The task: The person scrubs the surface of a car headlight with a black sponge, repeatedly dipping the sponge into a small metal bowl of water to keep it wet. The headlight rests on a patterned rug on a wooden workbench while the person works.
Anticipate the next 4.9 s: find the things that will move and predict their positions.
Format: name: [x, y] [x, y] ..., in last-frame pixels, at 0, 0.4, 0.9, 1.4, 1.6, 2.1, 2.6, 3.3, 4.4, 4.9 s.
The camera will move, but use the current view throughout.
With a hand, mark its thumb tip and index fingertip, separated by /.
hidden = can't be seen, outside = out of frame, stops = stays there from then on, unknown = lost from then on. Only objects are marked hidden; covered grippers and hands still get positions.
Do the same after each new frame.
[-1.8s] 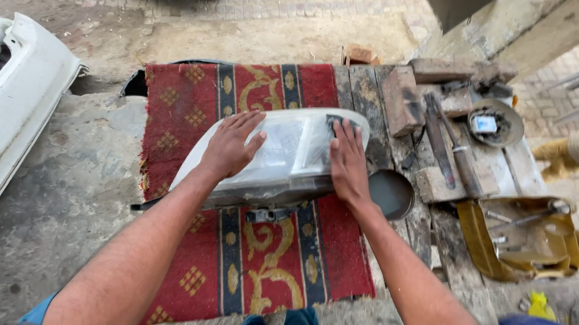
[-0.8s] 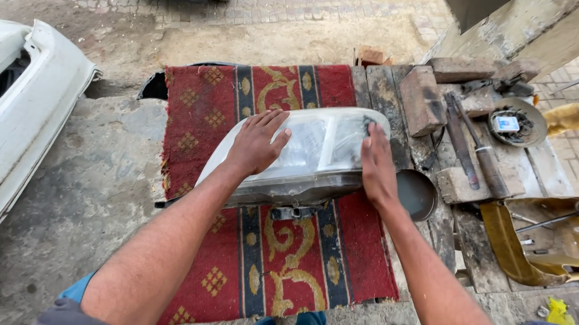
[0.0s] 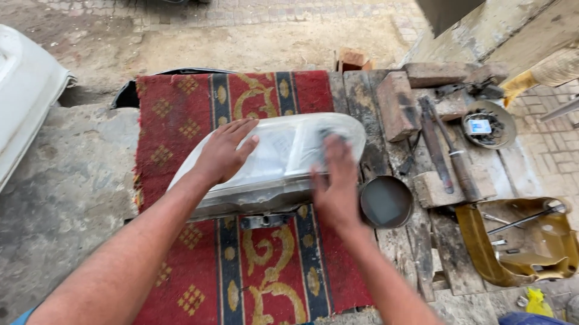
car headlight: [270, 164] [265, 165] [263, 168] [265, 176] [267, 177] [268, 174] [264, 165] stops
black sanding sponge: [329, 139] [321, 151] [353, 124] [309, 137] [290, 142] [337, 142] [297, 162] [313, 147] [327, 129] [309, 134]
left hand: [257, 138]/[258, 124] [255, 134]/[255, 123] [255, 137]/[253, 123] [266, 156]/[251, 132] [265, 154]/[248, 135] [263, 145]/[241, 132] [249, 136]/[227, 132] [253, 144]/[230, 136] [251, 139]/[228, 132] [250, 136]/[229, 130]
right hand: [307, 168]/[322, 136] [298, 183]/[313, 141] [348, 129]/[352, 120] [327, 118]/[325, 129] [276, 166]/[275, 147] [322, 160]/[335, 137] [280, 192]/[282, 159] [299, 166]/[295, 147] [322, 140]/[322, 121] [284, 154]/[297, 127]

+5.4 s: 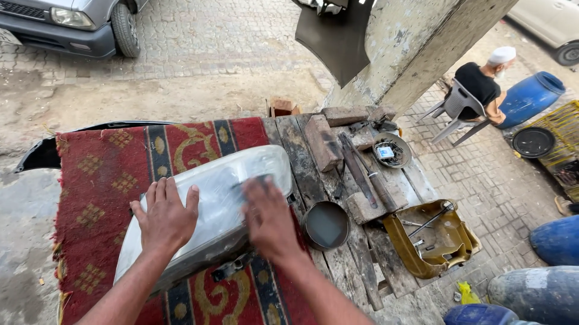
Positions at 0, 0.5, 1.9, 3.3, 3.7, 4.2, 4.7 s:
car headlight: [206, 215] [215, 218] [228, 242] [226, 231] [220, 228] stops
black sanding sponge: [255, 187] [262, 192] [270, 182] [267, 190] [254, 213] [236, 227] [244, 209]
left hand: [194, 186]/[172, 182] [203, 197]/[181, 186] [206, 198]/[211, 194] [201, 186]/[202, 181] [191, 184]/[194, 185] [186, 180]/[190, 185] [187, 179]/[193, 185]
right hand: [241, 206]/[241, 183] [243, 207]/[253, 182] [251, 200]/[256, 180] [244, 216]/[261, 185] [205, 259]/[232, 206] [210, 282]/[209, 238] [212, 253]/[229, 208]

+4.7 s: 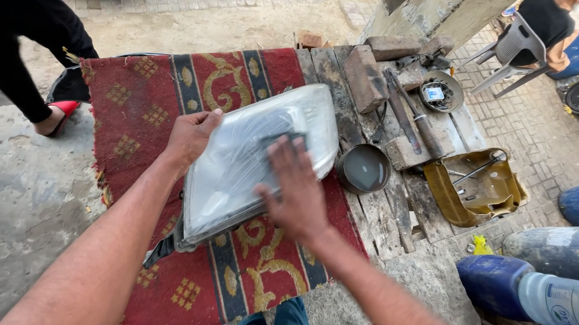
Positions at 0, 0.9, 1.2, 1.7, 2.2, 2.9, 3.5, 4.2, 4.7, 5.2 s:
car headlight: [256, 164] [252, 166] [250, 169] [253, 168] [257, 178] [265, 179] stops
black sanding sponge: [284, 145] [256, 178] [268, 193] [326, 132] [301, 110] [294, 121] [280, 123] [271, 129] [231, 172] [272, 134]
left hand: [220, 113]/[226, 120] [217, 120]/[221, 125] [215, 117]/[219, 123] [220, 116]/[221, 121] [229, 127]/[226, 128] [235, 134]/[235, 132] [212, 113]/[238, 118] [204, 103]/[224, 101] [186, 100]/[217, 103] [192, 108]/[223, 104]
right hand: [252, 189]/[268, 144] [238, 227]/[240, 179] [255, 235]/[257, 193] [322, 139]/[328, 118] [285, 130]/[286, 110] [279, 140]/[277, 122] [270, 135]/[275, 122] [255, 137]/[262, 128] [218, 205]/[214, 174] [256, 155]/[264, 127]

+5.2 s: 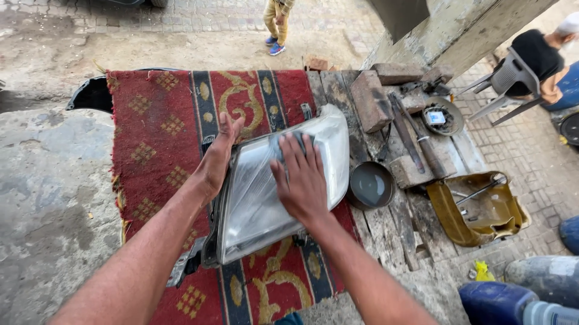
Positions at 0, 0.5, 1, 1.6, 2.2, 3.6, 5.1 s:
car headlight: [279, 185] [273, 179] [273, 177] [268, 178] [267, 178] [265, 180] [273, 179]
black sanding sponge: [289, 145] [251, 192] [225, 239] [271, 214] [302, 183] [343, 138] [357, 184]
left hand: [220, 118]/[242, 116] [236, 118]/[238, 113] [251, 136]/[248, 132] [248, 135]/[246, 133] [247, 131]/[244, 131] [243, 133]/[239, 134] [249, 138]/[246, 136]
right hand: [273, 164]/[281, 138] [220, 240]/[233, 187] [211, 300]/[217, 249] [252, 265]/[261, 215] [268, 225]/[283, 170] [343, 141]/[344, 139] [349, 199]/[347, 195]

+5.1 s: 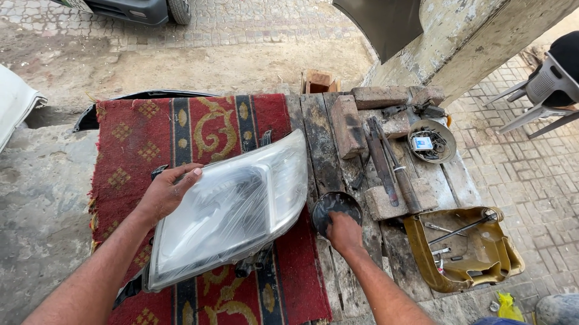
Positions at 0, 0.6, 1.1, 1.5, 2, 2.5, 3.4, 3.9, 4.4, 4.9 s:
car headlight: [226, 209] [230, 212] [232, 214] [233, 213] [231, 211] [234, 213] [228, 204] [224, 201] stops
black sanding sponge: [338, 209] [348, 211] [351, 201] [345, 190] [244, 200] [248, 183] [262, 174] [216, 208] [257, 187] [272, 168]
left hand: [200, 171]/[203, 167] [202, 175]/[204, 169] [205, 179]/[204, 172] [205, 172]/[206, 169] [210, 174]/[208, 170] [211, 174]/[213, 171] [199, 163]/[184, 160] [191, 172]/[184, 159] stops
right hand: [328, 225]/[328, 220] [353, 208]/[352, 211] [359, 200]/[358, 196] [350, 190]/[353, 186] [232, 211]/[250, 193] [251, 180]/[251, 168] [261, 178]/[265, 154] [211, 221]/[208, 193] [262, 192]/[258, 166] [268, 174]/[273, 152]

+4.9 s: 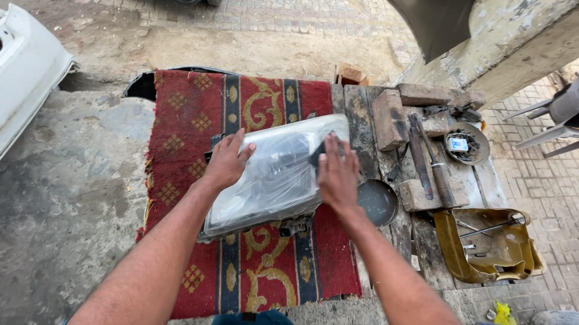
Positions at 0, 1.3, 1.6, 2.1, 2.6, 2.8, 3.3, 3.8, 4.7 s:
black sanding sponge: [325, 152] [271, 163] [294, 145] [243, 157] [237, 188] [298, 144] [303, 156] [305, 175] [255, 190]
left hand: [253, 145]/[243, 132] [247, 149]/[245, 133] [230, 122]/[245, 134] [212, 119]/[233, 133] [211, 121]/[223, 128] [215, 118]/[230, 124] [217, 121]/[229, 129] [222, 117]/[243, 132] [216, 120]/[238, 133]
right hand: [322, 156]/[326, 137] [270, 165]/[267, 154] [293, 144]/[295, 127] [239, 159]/[237, 144] [231, 202]/[223, 182] [296, 147]/[298, 129] [299, 160]/[303, 139] [303, 179]/[297, 160] [249, 205]/[246, 178]

